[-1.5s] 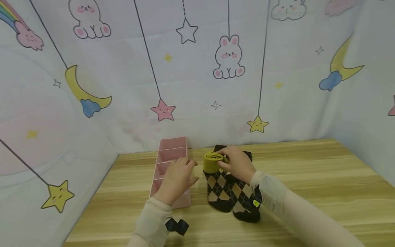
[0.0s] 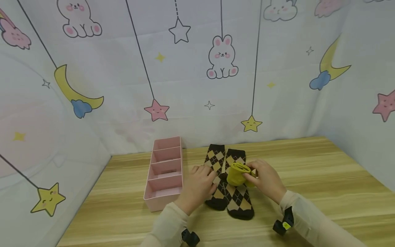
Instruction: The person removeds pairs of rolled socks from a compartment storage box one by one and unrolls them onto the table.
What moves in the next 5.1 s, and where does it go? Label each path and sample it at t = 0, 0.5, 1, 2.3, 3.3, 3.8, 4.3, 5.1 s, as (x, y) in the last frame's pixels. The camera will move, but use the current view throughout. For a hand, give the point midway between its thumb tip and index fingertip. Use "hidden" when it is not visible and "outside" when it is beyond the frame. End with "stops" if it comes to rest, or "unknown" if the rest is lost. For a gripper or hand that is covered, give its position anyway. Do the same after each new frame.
yellow sock with bear design: (238, 174) (245, 178) (251, 179) (262, 184) stops
left hand: (211, 178) (219, 183) (230, 186) (253, 189) (252, 193) (252, 197) stops
right hand: (240, 170) (247, 174) (253, 174) (267, 179) (259, 179) (260, 180) (260, 179) (259, 167)

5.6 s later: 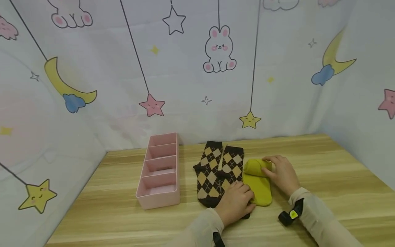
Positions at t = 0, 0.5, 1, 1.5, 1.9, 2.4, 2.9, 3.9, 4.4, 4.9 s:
right hand: (258, 163) (258, 165) (257, 168) (257, 168) (258, 165) (262, 162) (259, 155) (255, 156) (254, 155) (256, 153)

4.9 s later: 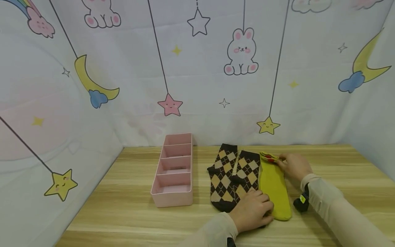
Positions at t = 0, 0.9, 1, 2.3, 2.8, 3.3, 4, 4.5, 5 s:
yellow sock with bear design: (274, 187) (273, 184) (273, 184) (274, 184) (274, 184) (274, 183) (273, 181) (274, 179) (276, 177)
left hand: (267, 213) (267, 212) (267, 213) (267, 213) (267, 210) (265, 211) (266, 207) (267, 204) (270, 204)
right hand: (272, 159) (272, 153) (273, 152) (273, 153) (274, 152) (273, 153) (272, 151) (275, 149) (278, 148)

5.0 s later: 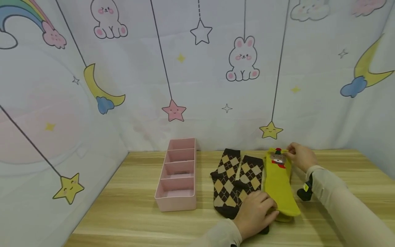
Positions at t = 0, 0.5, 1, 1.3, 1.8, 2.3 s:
yellow sock with bear design: (280, 182) (287, 183) (294, 187) (298, 189) (302, 192) (302, 194)
left hand: (273, 208) (278, 208) (289, 215) (293, 217) (299, 222) (298, 224)
right hand: (280, 153) (288, 153) (292, 155) (295, 157) (297, 159) (299, 161)

